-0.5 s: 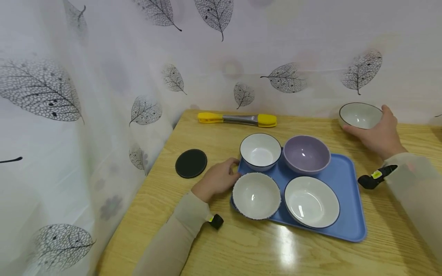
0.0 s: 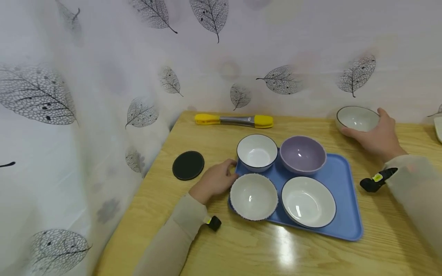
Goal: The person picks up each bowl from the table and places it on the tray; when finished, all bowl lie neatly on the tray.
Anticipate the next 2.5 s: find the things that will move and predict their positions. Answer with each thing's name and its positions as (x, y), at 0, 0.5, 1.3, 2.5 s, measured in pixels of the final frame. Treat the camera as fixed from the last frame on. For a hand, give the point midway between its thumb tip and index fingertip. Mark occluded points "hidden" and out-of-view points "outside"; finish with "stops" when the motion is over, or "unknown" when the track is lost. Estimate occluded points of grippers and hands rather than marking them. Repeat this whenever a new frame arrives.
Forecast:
off-white bowl with dark rim: (358, 121) (365, 128) (358, 166) (350, 181)
right hand: (365, 118) (373, 125) (365, 163) (356, 179)

